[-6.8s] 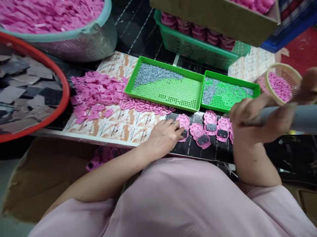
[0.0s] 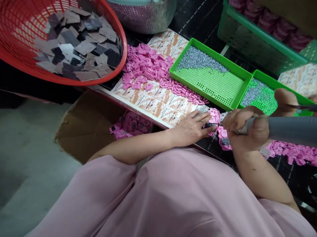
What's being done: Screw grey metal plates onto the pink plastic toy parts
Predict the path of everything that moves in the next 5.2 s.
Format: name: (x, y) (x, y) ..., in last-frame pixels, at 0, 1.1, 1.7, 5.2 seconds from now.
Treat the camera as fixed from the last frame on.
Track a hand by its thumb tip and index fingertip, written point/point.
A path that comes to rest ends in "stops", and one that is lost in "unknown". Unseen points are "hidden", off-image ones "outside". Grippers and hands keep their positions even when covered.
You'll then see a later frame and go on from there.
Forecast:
grey electric screwdriver: (282, 129) outside outside hidden
pink toy shell with grey plate: (212, 121) (211, 122) (208, 116) (208, 120)
pink toy shell with grey plate: (224, 138) (224, 138) (220, 126) (217, 131)
left hand: (210, 134)/(215, 127) (207, 135)/(212, 128) (218, 140)/(225, 127) (209, 142)/(210, 127)
right hand: (258, 115)/(238, 132) outside outside unknown

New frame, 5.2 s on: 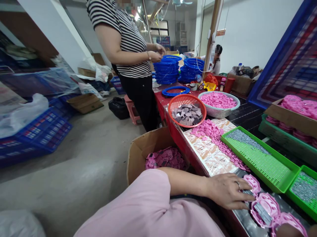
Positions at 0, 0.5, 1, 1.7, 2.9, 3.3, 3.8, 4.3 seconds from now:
pink toy shell with grey plate: (251, 188) (249, 187) (250, 182) (248, 182) (242, 184) (242, 184) (239, 183) (236, 181)
pink toy shell with grey plate: (265, 210) (265, 210) (265, 210) (265, 210) (257, 212) (258, 214) (256, 208) (250, 207)
left hand: (252, 216)/(253, 199) (248, 205)/(253, 197) (238, 185)/(244, 183) (245, 202)/(255, 200) (248, 224)/(260, 215) (249, 224)/(261, 215) (246, 220)/(254, 209) (241, 216)/(250, 208)

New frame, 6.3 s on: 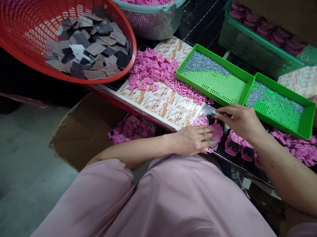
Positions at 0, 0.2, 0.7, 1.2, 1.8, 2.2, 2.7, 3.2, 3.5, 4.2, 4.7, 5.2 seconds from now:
pink toy shell with grey plate: (214, 136) (214, 134) (214, 133) (213, 136) (214, 135) (213, 131) stops
pink toy shell with grey plate: (233, 143) (233, 143) (233, 143) (233, 143) (233, 143) (233, 143) (230, 139) (230, 140) (231, 139) (228, 138) stops
left hand: (209, 152)/(215, 142) (209, 150)/(215, 140) (210, 149)/(215, 140) (208, 151)/(215, 142) (209, 152)/(215, 142) (211, 148)/(217, 137) (230, 156)/(236, 144) (228, 157)/(236, 146) (231, 158)/(234, 146) (201, 105)/(199, 107) (211, 95)/(210, 95) (269, 117)/(266, 118)
right hand: (214, 115)/(215, 113) (217, 106)/(215, 108) (224, 113)/(222, 112) (212, 120)/(213, 121) (211, 113)/(211, 110) (231, 110)/(229, 107) (235, 123)/(234, 124) (228, 125)/(234, 122) (224, 111)/(220, 108) (214, 104)/(208, 106) (216, 106)/(213, 100) (268, 127)/(276, 122)

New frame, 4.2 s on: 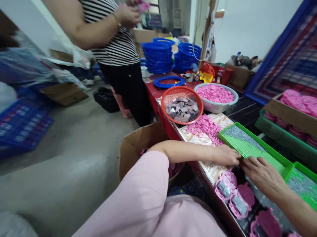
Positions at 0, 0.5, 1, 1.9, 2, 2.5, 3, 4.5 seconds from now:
left hand: (234, 162)/(231, 163) (245, 157)/(244, 157) (313, 207)/(308, 205) outside outside outside outside outside
right hand: (247, 166)/(240, 165) (250, 168)/(247, 162) (312, 217)/(316, 210) (286, 213)/(287, 218) (282, 212)/(285, 216) (277, 208)/(284, 212) (282, 210)/(286, 218) outside

